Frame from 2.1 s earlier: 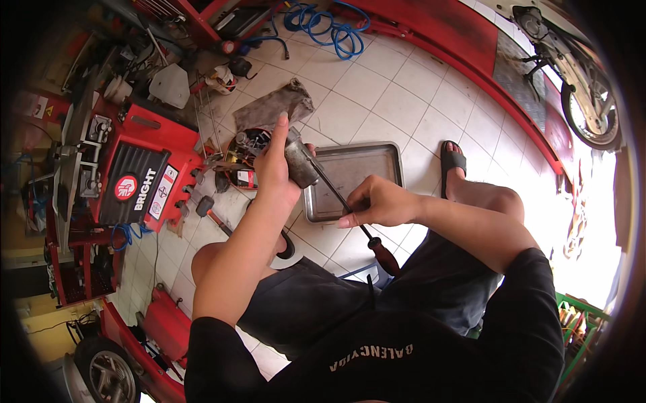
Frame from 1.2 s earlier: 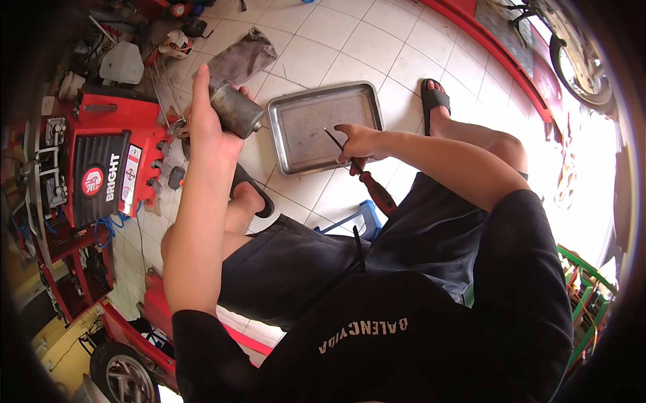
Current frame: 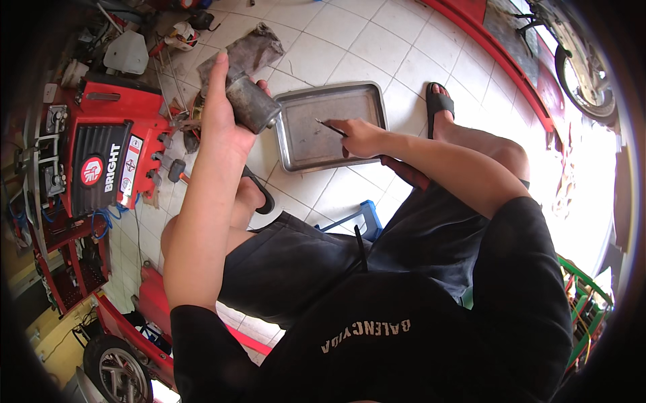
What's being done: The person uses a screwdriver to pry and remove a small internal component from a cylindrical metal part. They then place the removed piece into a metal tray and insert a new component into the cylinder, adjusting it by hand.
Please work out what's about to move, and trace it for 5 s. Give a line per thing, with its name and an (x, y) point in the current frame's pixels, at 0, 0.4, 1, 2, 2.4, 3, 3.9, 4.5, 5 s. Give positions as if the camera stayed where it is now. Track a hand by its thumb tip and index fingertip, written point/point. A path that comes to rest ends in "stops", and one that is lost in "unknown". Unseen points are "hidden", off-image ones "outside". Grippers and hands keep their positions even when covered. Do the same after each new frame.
cylindrical metal starter motor: (251, 104) (250, 103) (242, 106) (242, 113) (243, 112) (242, 114) (244, 112) (227, 87) (206, 74)
long red-handled screwdriver: (376, 153) (376, 149) (389, 139) (355, 139) (357, 140) (352, 136) (340, 148) (323, 93) (364, 40)
left hand: (218, 54)/(239, 72) (216, 56)/(237, 73) (211, 58)/(236, 80) (207, 63)/(230, 78) (209, 64)/(231, 79) (209, 67)/(231, 83) (219, 57)/(238, 78) (192, 43)/(216, 56) (230, 45)/(204, 33)
right hand: (346, 135)/(322, 118) (345, 134)/(323, 116) (370, 141)/(373, 142) (356, 149)/(352, 143) (357, 144)/(355, 141) (354, 145)/(346, 134) (348, 153)/(339, 142) (328, 99)/(321, 88) (316, 100)/(308, 95)

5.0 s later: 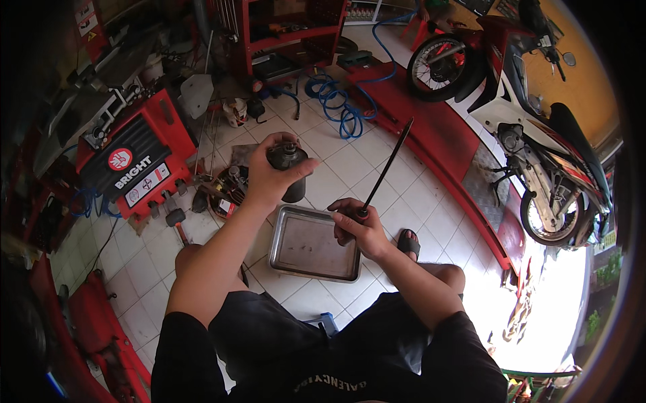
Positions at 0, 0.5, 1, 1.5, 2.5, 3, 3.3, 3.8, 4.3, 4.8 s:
cylindrical metal starter motor: (289, 168) (288, 180) (304, 187) (313, 187) (339, 199) (318, 194) (278, 186) (257, 179) (254, 176) (255, 171)
long red-handled screwdriver: (376, 188) (373, 190) (353, 196) (356, 185) (364, 199) (347, 208) (347, 196) (317, 219) (317, 225) (328, 238)
left hand: (313, 162)/(298, 142) (262, 138)/(299, 148) (279, 165)/(311, 146) (278, 158)/(305, 162) (298, 198)/(343, 154) (281, 154)/(324, 170) (256, 147)/(281, 166) (241, 141)/(247, 150) (237, 144)/(244, 151) (247, 147)/(244, 150)
right hand: (335, 215)/(330, 211) (346, 213)/(342, 205) (320, 222)/(317, 202) (312, 214)/(330, 191) (361, 201)/(326, 214) (341, 202)/(312, 217) (354, 205)/(339, 208) (346, 237)/(330, 248) (348, 248)/(334, 253) (351, 252)/(334, 263)

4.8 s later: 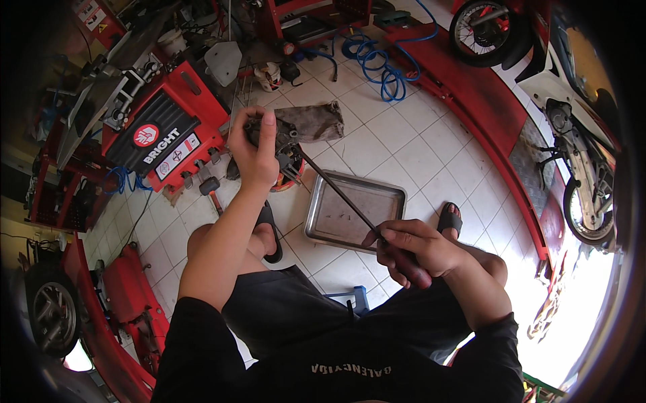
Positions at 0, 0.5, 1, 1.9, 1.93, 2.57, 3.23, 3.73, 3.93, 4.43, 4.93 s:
cylindrical metal starter motor: (280, 139) (285, 146) (319, 156) (328, 164) (327, 164) (327, 162) (327, 165) (327, 165) (326, 158) (320, 161) (299, 156)
long red-handled screwdriver: (362, 217) (355, 204) (348, 249) (358, 256) (358, 256) (360, 261) (364, 260) (364, 261) (363, 255) (367, 241) (349, 259)
left hand: (269, 113)/(267, 116) (288, 122)/(275, 120) (335, 148)/(326, 137) (342, 156)/(334, 144) (342, 156)/(335, 144) (344, 152)/(333, 144) (345, 156)/(335, 148) (347, 154)/(335, 148) (340, 143)/(329, 144) (319, 121)/(319, 133) (291, 111)/(299, 122)
right hand: (387, 234)/(368, 244) (377, 227)/(371, 221) (345, 273)/(348, 273) (345, 277)/(344, 267) (348, 273)/(341, 265) (358, 266)/(344, 267) (361, 267)/(341, 252) (355, 274)/(346, 266) (355, 264)/(348, 257) (359, 231)/(357, 216) (340, 246)/(342, 249)

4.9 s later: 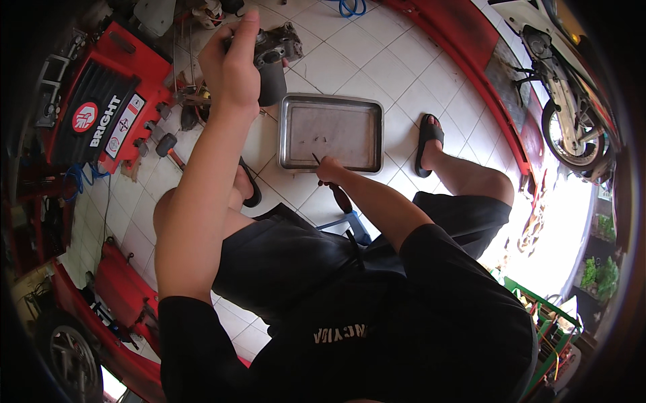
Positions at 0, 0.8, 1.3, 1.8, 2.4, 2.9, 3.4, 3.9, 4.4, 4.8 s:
cylindrical metal starter motor: (266, 69) (257, 76) (241, 85) (243, 83) (251, 85) (258, 84) (260, 86) (266, 86) (273, 83) (274, 84)
long red-handled screwdriver: (332, 183) (352, 191) (335, 204) (336, 196) (335, 206) (336, 209) (336, 207) (336, 210) (344, 187) (343, 178)
left hand: (250, 15)/(260, 29) (230, 25)/(243, 38) (208, 39)/(229, 47) (213, 32)/(231, 41) (221, 34)/(239, 45) (232, 31)/(245, 44) (235, 31)/(247, 45) (246, 30)/(256, 45) (256, 27)/(266, 47) (256, 27)/(266, 44)
right hand: (320, 171)/(322, 175) (333, 184)/(337, 188) (323, 197)/(325, 203) (325, 190)/(327, 197) (324, 198)/(326, 205) (327, 200)/(329, 205) (326, 200)/(328, 205) (325, 202)/(327, 206) (332, 182)/(334, 185) (329, 168)/(332, 171)

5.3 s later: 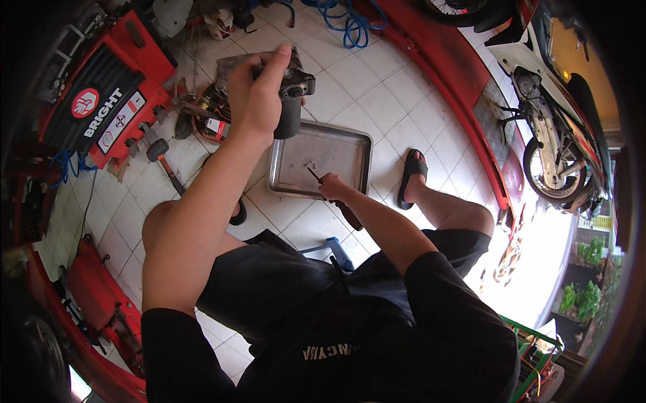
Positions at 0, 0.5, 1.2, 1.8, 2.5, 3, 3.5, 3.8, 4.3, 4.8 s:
cylindrical metal starter motor: (289, 103) (283, 95) (298, 78) (289, 68) (284, 70) (287, 68) (308, 79) (314, 82) (319, 88) (325, 89)
long red-handled screwdriver: (335, 198) (398, 122) (390, 139) (366, 173) (358, 171) (363, 168) (352, 192) (344, 194) (359, 204) (353, 201)
left hand: (287, 48)/(290, 68) (270, 39)/(278, 60) (293, 36)/(289, 50) (291, 39)/(283, 42) (280, 38)/(272, 43) (294, 44)/(284, 48) (324, 62)/(313, 60) (330, 67)/(319, 63) (334, 70)/(321, 68) (341, 73)/(328, 71)
right hand: (321, 188)/(321, 189) (389, 94)/(374, 105) (387, 121)/(364, 143) (375, 183)/(353, 195) (366, 178)/(342, 195) (368, 178)/(353, 179) (352, 188)/(333, 196) (337, 206)/(337, 198) (347, 205)/(338, 195) (350, 205)/(329, 201)

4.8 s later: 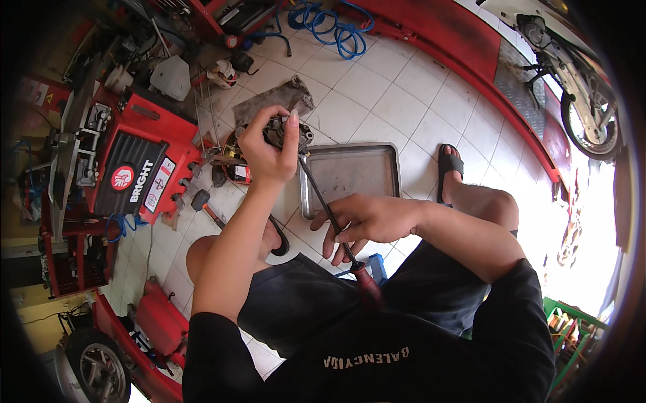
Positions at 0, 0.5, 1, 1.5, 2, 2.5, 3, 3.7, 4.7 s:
cylindrical metal starter motor: (287, 135) (283, 132) (281, 132) (289, 136) (293, 137) (299, 151) (294, 148) (292, 142) (291, 143)
long red-handled screwdriver: (340, 234) (342, 229) (352, 218) (358, 216) (352, 192) (353, 222) (352, 223) (357, 223) (362, 222)
left hand: (294, 115)/(286, 116) (289, 113)/(282, 115) (285, 114)/(278, 115) (296, 117)/(287, 117) (289, 109)/(288, 114) (282, 114)/(293, 125) (284, 116)/(286, 122) (289, 115)/(288, 122) (305, 126)/(295, 126)
right hand: (331, 240)/(320, 236) (332, 238)/(328, 236) (336, 234)/(340, 224) (348, 216)/(344, 220) (346, 192)/(337, 194) (339, 216)/(329, 223) (341, 219)/(331, 225) (345, 220)/(334, 225) (347, 220)/(355, 225)

